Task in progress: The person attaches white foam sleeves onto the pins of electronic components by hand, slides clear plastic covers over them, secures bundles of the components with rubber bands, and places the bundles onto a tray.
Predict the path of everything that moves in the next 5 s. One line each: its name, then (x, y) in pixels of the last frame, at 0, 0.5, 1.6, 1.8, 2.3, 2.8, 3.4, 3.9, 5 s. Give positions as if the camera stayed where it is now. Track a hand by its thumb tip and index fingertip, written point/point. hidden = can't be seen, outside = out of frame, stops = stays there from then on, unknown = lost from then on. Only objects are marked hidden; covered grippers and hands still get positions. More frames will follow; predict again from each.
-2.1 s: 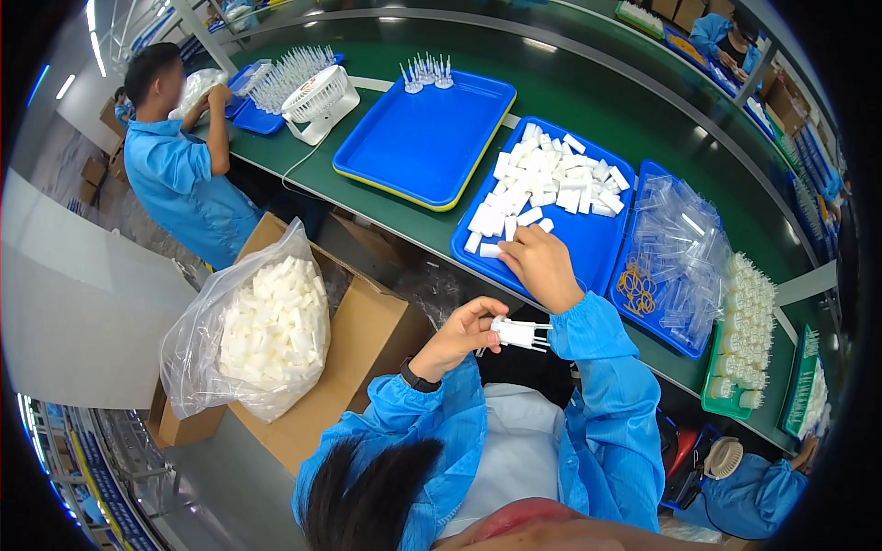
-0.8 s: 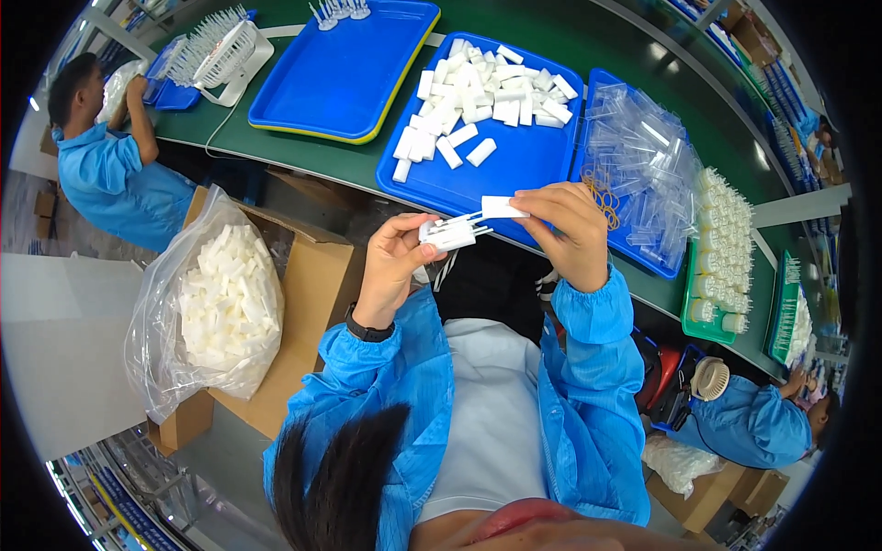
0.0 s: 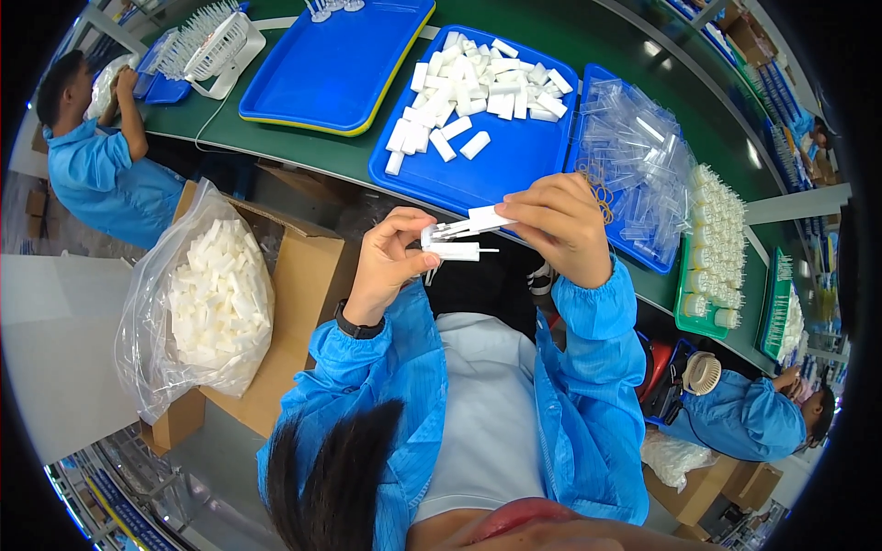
white foam sleeve: (489, 218) (485, 217) (490, 230) (478, 229) (456, 240) (443, 233) hidden hidden hidden
white foam sleeve: (474, 145) (474, 145) (474, 145) (474, 145) (474, 145) (481, 152) (516, 206) (501, 221) (460, 239)
left hand: (436, 258)/(430, 223) (427, 245)/(427, 218) (432, 248)/(436, 218) (432, 248)/(434, 218) (438, 255)/(444, 218) (419, 244)/(432, 220) (429, 238)/(434, 210) (440, 249)/(440, 218) (440, 260)/(446, 224)
right hand: (511, 228)/(505, 211) (512, 229)/(502, 221) (514, 241)/(507, 230) (505, 243)/(499, 229) (486, 235)/(477, 216) (489, 158)/(488, 144) (528, 221)/(525, 202) (526, 236)/(511, 221) (477, 221)/(465, 208)

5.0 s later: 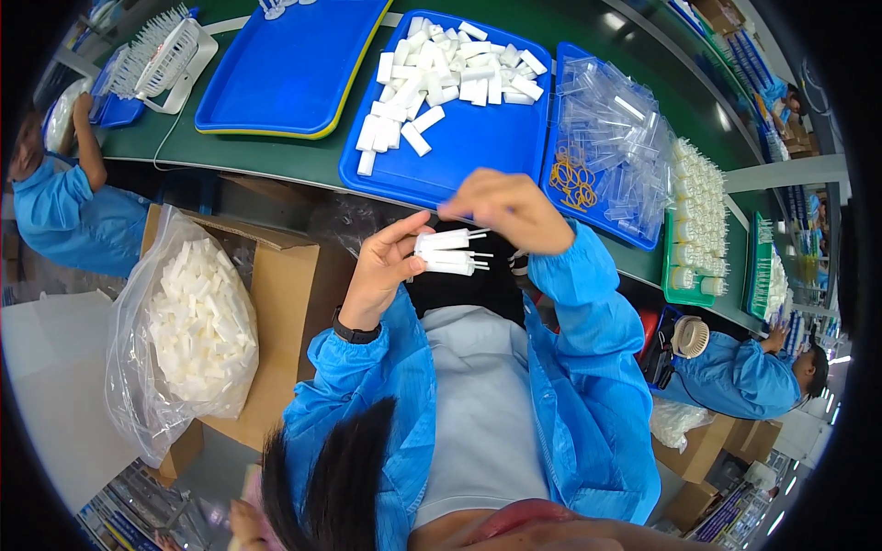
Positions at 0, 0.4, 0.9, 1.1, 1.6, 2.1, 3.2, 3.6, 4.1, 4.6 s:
white multi-pin component: (444, 252) (434, 246) (429, 240) (429, 240) (430, 239) (430, 234) (413, 229) (421, 229) (421, 229) (429, 235)
white foam sleeve: (415, 139) (418, 143) (473, 177) (479, 202) (486, 207) (489, 216) hidden hidden hidden hidden
white foam sleeve: (429, 118) (429, 118) (429, 118) (429, 118) (429, 118) (429, 118) (429, 118) (430, 124) (458, 162) (491, 205)
left hand: (425, 264)/(428, 225) (412, 258)/(414, 223) (406, 247)/(406, 213) (407, 247)/(407, 213) (407, 247)/(406, 211) (403, 237)/(409, 215) (382, 230)/(411, 207) (399, 245)/(414, 210) (388, 232)/(401, 205) (409, 250)/(407, 214)
right hand: (462, 222)/(448, 209) (423, 151)/(433, 138) (481, 184)/(474, 173) (486, 208)/(481, 197) (495, 223)/(494, 204) (511, 222)/(506, 211) (529, 196)/(524, 172) (448, 137)/(436, 113) (462, 170)/(461, 154) (499, 217)/(495, 200)

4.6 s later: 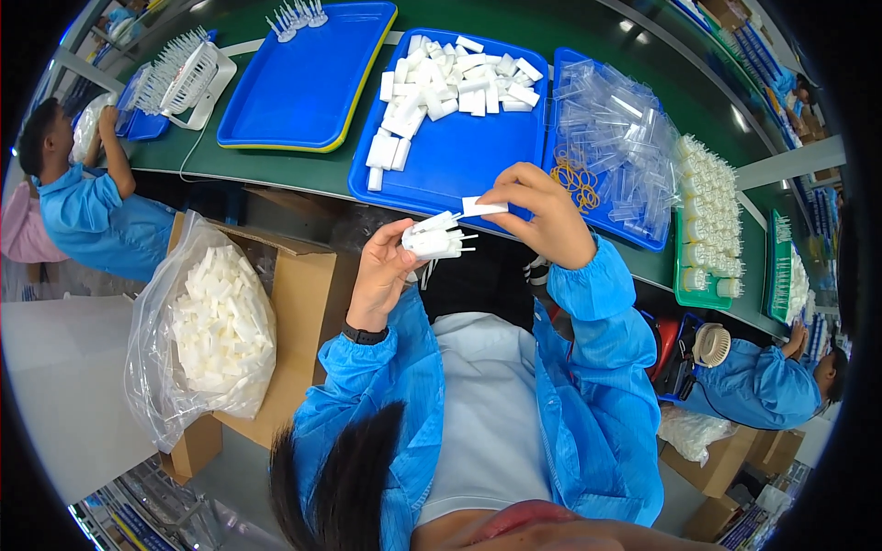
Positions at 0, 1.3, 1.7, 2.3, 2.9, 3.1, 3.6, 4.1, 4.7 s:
white multi-pin component: (431, 238) (462, 260) (460, 260) (457, 252) (486, 243) (484, 248) (487, 258) stops
white foam sleeve: (484, 205) (461, 245) hidden hidden hidden hidden hidden hidden hidden
clear plastic cover: hidden hidden hidden hidden (543, 230) (539, 230) (523, 247) (514, 264) (513, 260)
left hand: (411, 252)/(411, 219) (443, 275)/(441, 237) (441, 275)/(442, 234) (439, 267)/(439, 229) (468, 265)/(472, 227) (469, 268)/(474, 233) (481, 266)/(487, 239) (480, 269)/(479, 244) (481, 271)/(478, 247)
right hand: (494, 217)/(489, 201) (483, 255)/(467, 239) (528, 230)/(520, 211) (604, 193)/(614, 177) (556, 240)/(551, 221) (551, 240)/(550, 222) (522, 255)/(524, 230) (512, 287)/(511, 253) (511, 277)/(519, 242)

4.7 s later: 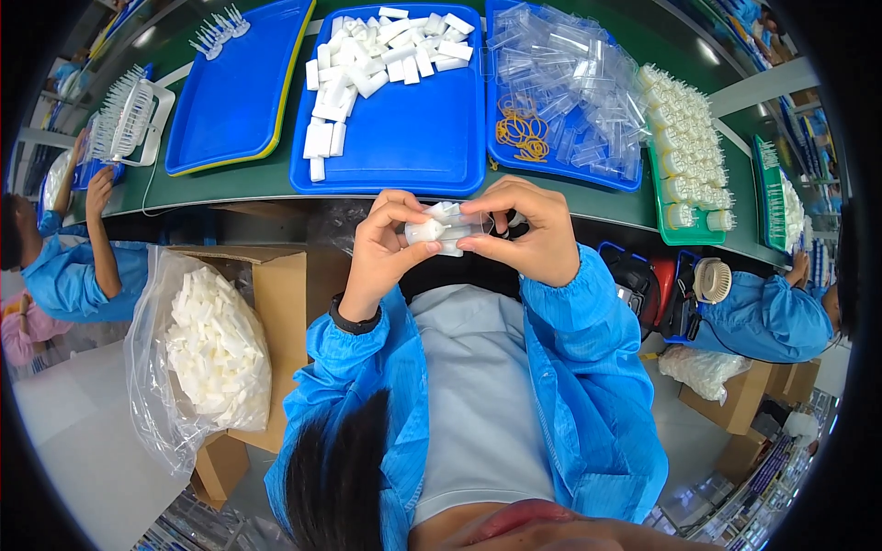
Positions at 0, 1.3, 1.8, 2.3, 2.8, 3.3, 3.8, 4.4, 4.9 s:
left hand: (438, 245)/(428, 220) (439, 244)/(429, 228) (435, 249)/(431, 229) (434, 236)/(431, 217) (433, 238)/(437, 217) (392, 224)/(421, 202) (378, 219)/(412, 211) (401, 241)/(408, 207) (402, 240)/(409, 208)
right hand: (465, 246)/(465, 208) (464, 248)/(466, 214) (466, 253)/(465, 220) (470, 238)/(472, 203) (481, 236)/(481, 212) (480, 229)/(474, 208) (501, 195)/(489, 175) (594, 122)/(598, 106) (604, 133)/(601, 106)

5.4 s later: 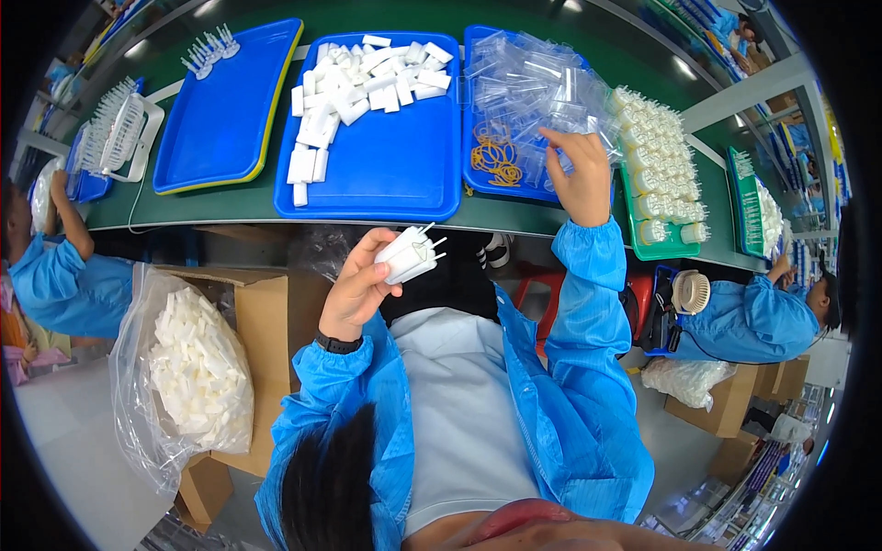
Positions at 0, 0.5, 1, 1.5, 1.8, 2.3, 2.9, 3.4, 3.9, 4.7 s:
white multi-pin component: (407, 255) (407, 258) (413, 257) (417, 262) (415, 260) (414, 261) (416, 264) (413, 262) (416, 266) (414, 275)
clear plastic cover: hidden (517, 151) (443, 239) (438, 242) (435, 243) (433, 244) (448, 241) (446, 252) (449, 257) (443, 262)
left hand: (385, 264)/(393, 233) (386, 267)/(392, 233) (404, 275)/(402, 243) (415, 272)/(414, 244) (417, 270)/(415, 245) (413, 270)/(412, 246) (418, 273)/(416, 251) (414, 270)/(414, 247) (423, 262)/(419, 252) (389, 266)/(405, 252)
right hand: (552, 151)/(549, 129) (520, 161)/(518, 141) (462, 242)/(439, 223) (442, 257)/(429, 200) (444, 253)/(431, 223) (454, 254)/(448, 243) (460, 253)/(451, 222) (462, 263)/(453, 236) (461, 268)/(459, 240) (464, 273)/(457, 249)

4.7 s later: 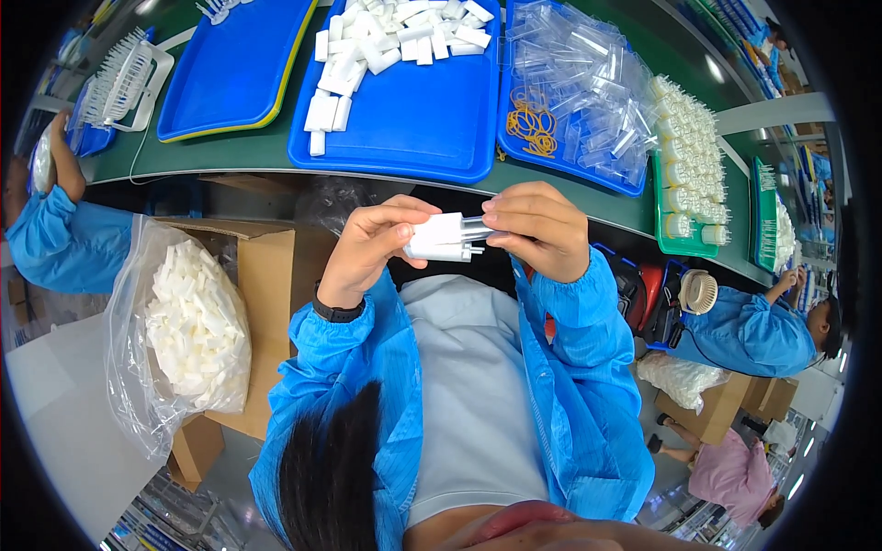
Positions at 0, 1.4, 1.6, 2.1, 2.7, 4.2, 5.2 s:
white multi-pin component: (438, 238) (446, 222) (455, 218) (461, 227) (459, 238) (458, 236) (454, 249)
clear plastic cover: hidden (590, 143) (546, 166) (512, 192) (481, 222) (493, 230) (480, 241)
left hand: (411, 225)/(430, 212) (422, 240)/(422, 215) (434, 238)/(436, 202) (446, 249)/(446, 215) (454, 242)/(452, 219) (458, 250)/(458, 227) (458, 253)/(456, 241)
right hand: (493, 241)/(491, 215) (590, 151)/(588, 131) (554, 178)/(560, 150) (521, 202)/(522, 167) (475, 242)/(478, 205) (508, 246)/(501, 218) (494, 256)/(498, 236)

